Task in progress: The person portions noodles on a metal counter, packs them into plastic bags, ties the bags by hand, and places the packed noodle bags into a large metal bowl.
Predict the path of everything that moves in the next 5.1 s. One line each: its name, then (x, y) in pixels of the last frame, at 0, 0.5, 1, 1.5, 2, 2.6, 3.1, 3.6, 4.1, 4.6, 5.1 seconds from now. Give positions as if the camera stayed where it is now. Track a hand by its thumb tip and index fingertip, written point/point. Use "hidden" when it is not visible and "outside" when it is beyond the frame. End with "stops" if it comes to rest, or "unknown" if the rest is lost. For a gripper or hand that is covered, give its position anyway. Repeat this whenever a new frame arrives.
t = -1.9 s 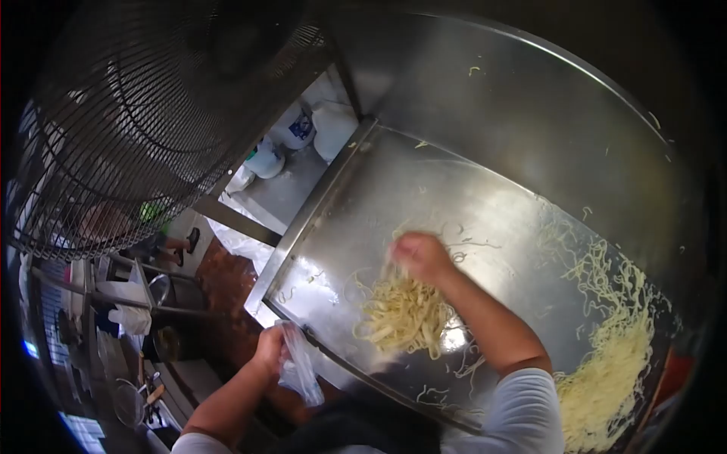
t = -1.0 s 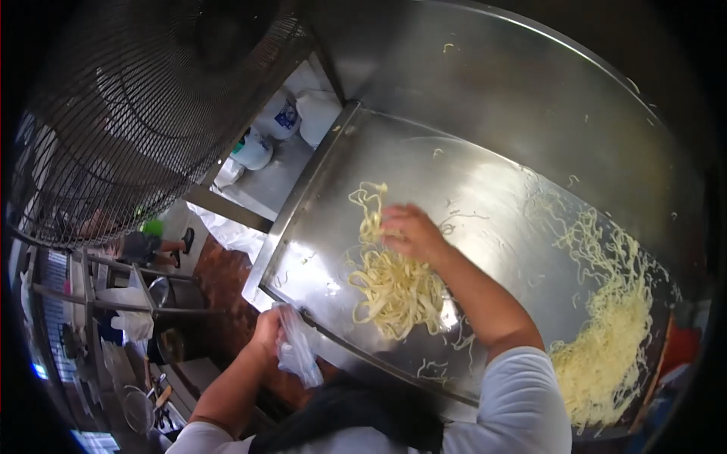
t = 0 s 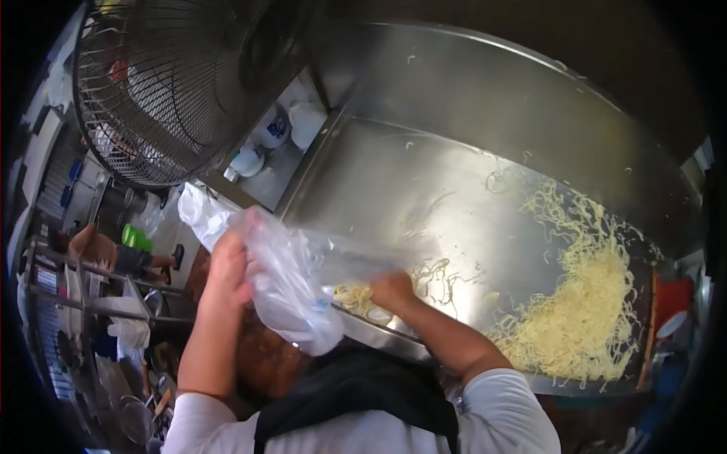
clear plastic bag: (290, 284) (422, 203) (377, 229) (303, 289) (290, 273) (251, 294) (237, 322) (223, 335) (215, 327) (212, 325) (219, 341)
small bunch of thick noodles: (358, 297) (371, 240) (395, 203) (315, 292) (305, 274) (271, 292) (265, 309) (254, 316) (250, 313) (243, 307) (249, 319)
handful of noodle scraps: hidden hidden hidden (384, 312) (384, 312) (384, 312) (384, 312) (384, 312) (384, 312) (384, 312) (399, 307)
left hand: (248, 216)/(264, 221) (361, 172)/(369, 167) (338, 243)/(347, 228) (293, 215)/(310, 228) (241, 228)/(265, 232) (176, 254)/(201, 250) (151, 298)/(174, 298) (137, 314)/(162, 310) (138, 298)/(161, 298) (134, 296)/(159, 296) (136, 302)/(159, 303)
right hand: (370, 281)/(364, 273) (373, 246)/(383, 230) (374, 188)/(370, 189) (356, 281)/(356, 273) (383, 218)/(389, 204) (372, 295)/(382, 260) (409, 176)/(429, 158) (326, 204)/(330, 184) (316, 299)/(317, 288) (367, 261)/(376, 231) (306, 297)/(307, 277)

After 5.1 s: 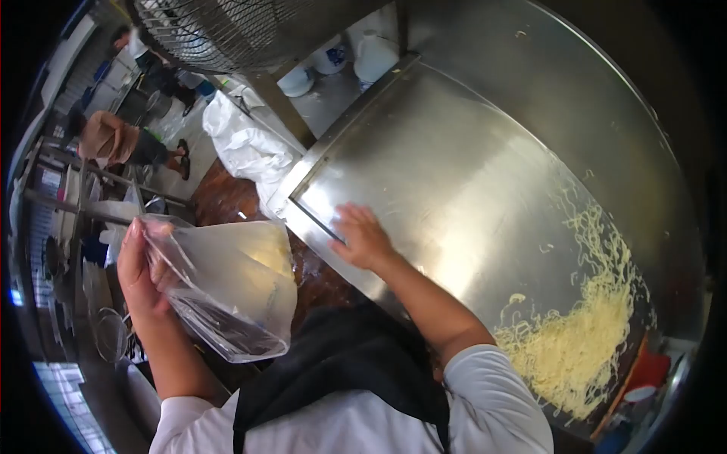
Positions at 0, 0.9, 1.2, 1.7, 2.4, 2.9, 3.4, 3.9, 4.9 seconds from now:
clear plastic bag: (231, 286) (395, 232) (379, 229) (370, 239) (397, 191) (392, 210) (400, 216) (396, 216) (405, 219)
small bunch of thick noodles: (268, 259) (384, 233) (369, 227) (376, 230) (399, 193) (391, 207) (399, 210) (407, 211) (414, 210)
large heap of thin noodles: (576, 343) (576, 343) (576, 343) (576, 343) (576, 343) (576, 343) (591, 338) (596, 335) (600, 350)
handful of noodle scraps: (465, 294) (498, 291) hidden hidden hidden hidden hidden hidden hidden
left hand: (131, 222)/(161, 227) (364, 150)/(388, 162) (360, 159)/(384, 168) (333, 159)/(362, 169) (372, 115)/(393, 135) (347, 151)/(369, 165) (356, 163)/(374, 178) (352, 166)/(370, 181) (357, 169)/(374, 182)
right hand: (335, 244)/(341, 221) (533, 237)/(515, 272) (363, 225)/(370, 213) (370, 244)/(371, 237) (520, 286)/(526, 278) (526, 317)/(536, 310) (569, 341)/(576, 344) (582, 345)/(593, 340) (546, 377)/(552, 381)

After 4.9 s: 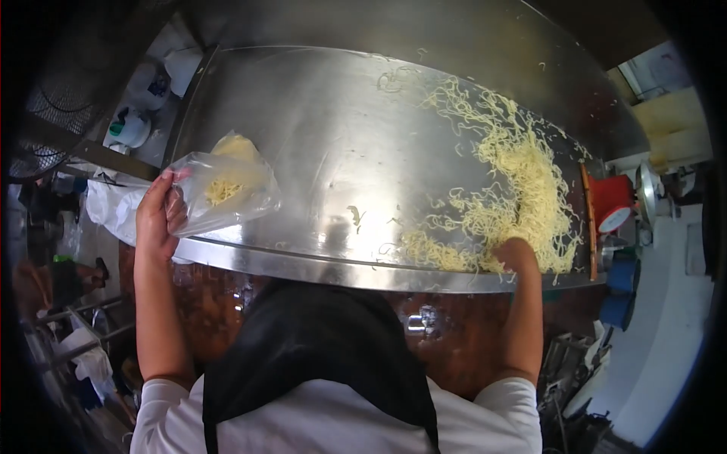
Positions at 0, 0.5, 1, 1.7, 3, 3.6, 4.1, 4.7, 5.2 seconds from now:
clear plastic bag: (227, 187) (224, 185) (225, 189) (229, 189) (229, 187) (229, 187) (229, 184) (236, 178) (248, 189)
small clump of noodle scraps: (437, 252) (437, 252) (437, 252) (437, 252) (418, 240) hidden hidden hidden hidden
left hand: (166, 173)/(186, 174) (169, 164)/(189, 168) (168, 173)/(186, 175) (181, 170)/(199, 176) (172, 172)/(190, 176) (170, 165)/(188, 169) (168, 168)/(189, 171) (156, 176)/(175, 171) (156, 184)/(171, 176)
right hand: (491, 253)/(502, 253) (550, 200)/(562, 202) (501, 224)/(503, 223) (501, 197)/(501, 203) (443, 222)/(447, 232) (390, 240)/(394, 222) (402, 252)/(415, 258) (211, 196)/(212, 192) (206, 199)/(209, 189)

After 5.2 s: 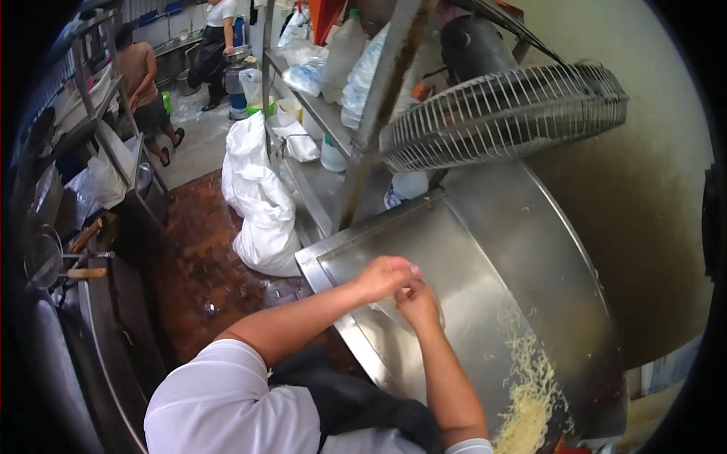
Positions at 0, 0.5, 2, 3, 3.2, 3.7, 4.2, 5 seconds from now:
clear plastic bag: (403, 309) (390, 284) (367, 265) stops
small bunch of thick noodles: (394, 285) (387, 280) (357, 257) stops
clear plastic bag: hidden hidden hidden (382, 43) (379, 44) (382, 31) (372, 46) (309, 32)
left hand: (414, 269)/(419, 273) (393, 242)/(396, 248) (381, 36)/(380, 18) (375, 7)/(377, 8) (365, 10)/(369, 10) (344, 6)/outside (339, 13)/(345, 12) (363, 83)/(352, 65)
right hand: (396, 294)/(400, 290) (386, 289)/(389, 272) (440, 345)/(443, 342) (427, 354)/(431, 353) (429, 353)/(432, 353) (431, 349)/(434, 349) (453, 320)/(456, 315) (325, 15)/outside

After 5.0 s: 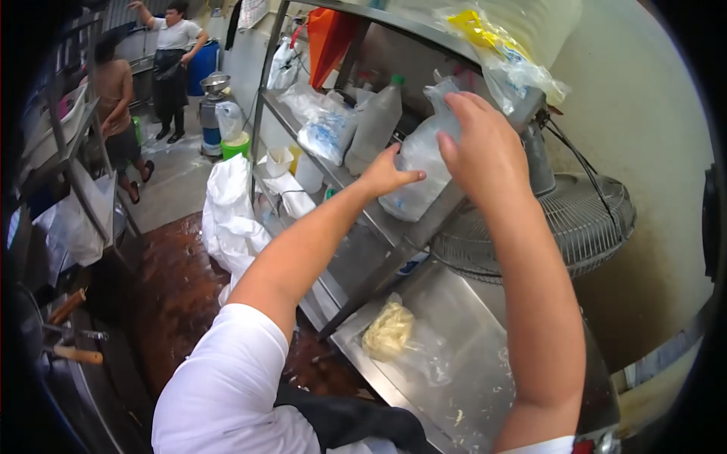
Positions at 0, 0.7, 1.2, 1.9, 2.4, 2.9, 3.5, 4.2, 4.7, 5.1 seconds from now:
large heap of thin noodles: (559, 419) (559, 419) (559, 419) (559, 419) (559, 419) (559, 431) (572, 431) (621, 430) (607, 429) (601, 426)
clear plastic bag: (427, 148) (428, 140) (434, 104) (463, 400) (484, 427) (495, 424) (488, 429) (540, 355) (587, 412) (592, 404)
left hand: (422, 177)/(396, 145) (421, 186)/(398, 146) (413, 178)/(393, 137) (429, 410)/(455, 354) (488, 388)/(487, 382) (500, 380)/(502, 379) (497, 392)/(494, 389) (535, 334)/(538, 334) (584, 392)/(582, 391) (575, 416)/(578, 410)
right hand: (455, 135)/(456, 107) (458, 102)/(459, 100) (476, 67)/(468, 60) (518, 384)/(505, 375) (498, 438)/(496, 429) outside/(536, 449) (531, 438)/(540, 428) (578, 434)/(589, 419) (576, 429)/(580, 414) (573, 412)/(570, 409)

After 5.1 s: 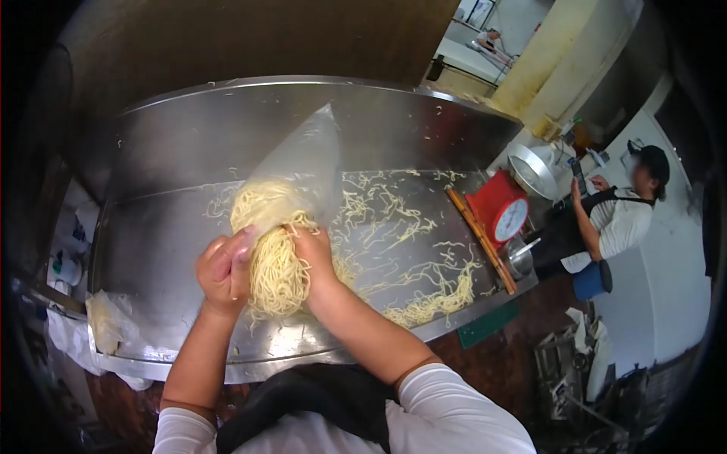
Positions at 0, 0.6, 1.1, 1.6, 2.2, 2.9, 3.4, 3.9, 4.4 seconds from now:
large heap of thin noodles: (276, 250) (266, 252) (270, 304) (259, 298) (245, 292) (249, 319) (233, 324) (228, 318) (224, 322)
clear plastic bag: (293, 182) (268, 245) (266, 301) (263, 298) (244, 294) (246, 321) (230, 321) (225, 320) (220, 324)
left hand: (246, 246)/(248, 229) (285, 287)/(289, 275) (226, 256)/(233, 256) (221, 253)/(230, 257) (200, 255)/(208, 258) (236, 308)/(241, 294) (205, 312)/(199, 301) (198, 324)/(192, 316) (197, 331)/(194, 321)
right hand: (285, 219)/(280, 217) (265, 236)/(250, 242) (250, 296)/(256, 287) (274, 321)/(278, 294) (252, 305)/(254, 289) (259, 309)/(259, 302) (313, 287)/(315, 278) (343, 282)/(344, 268) (249, 312)/(254, 305)

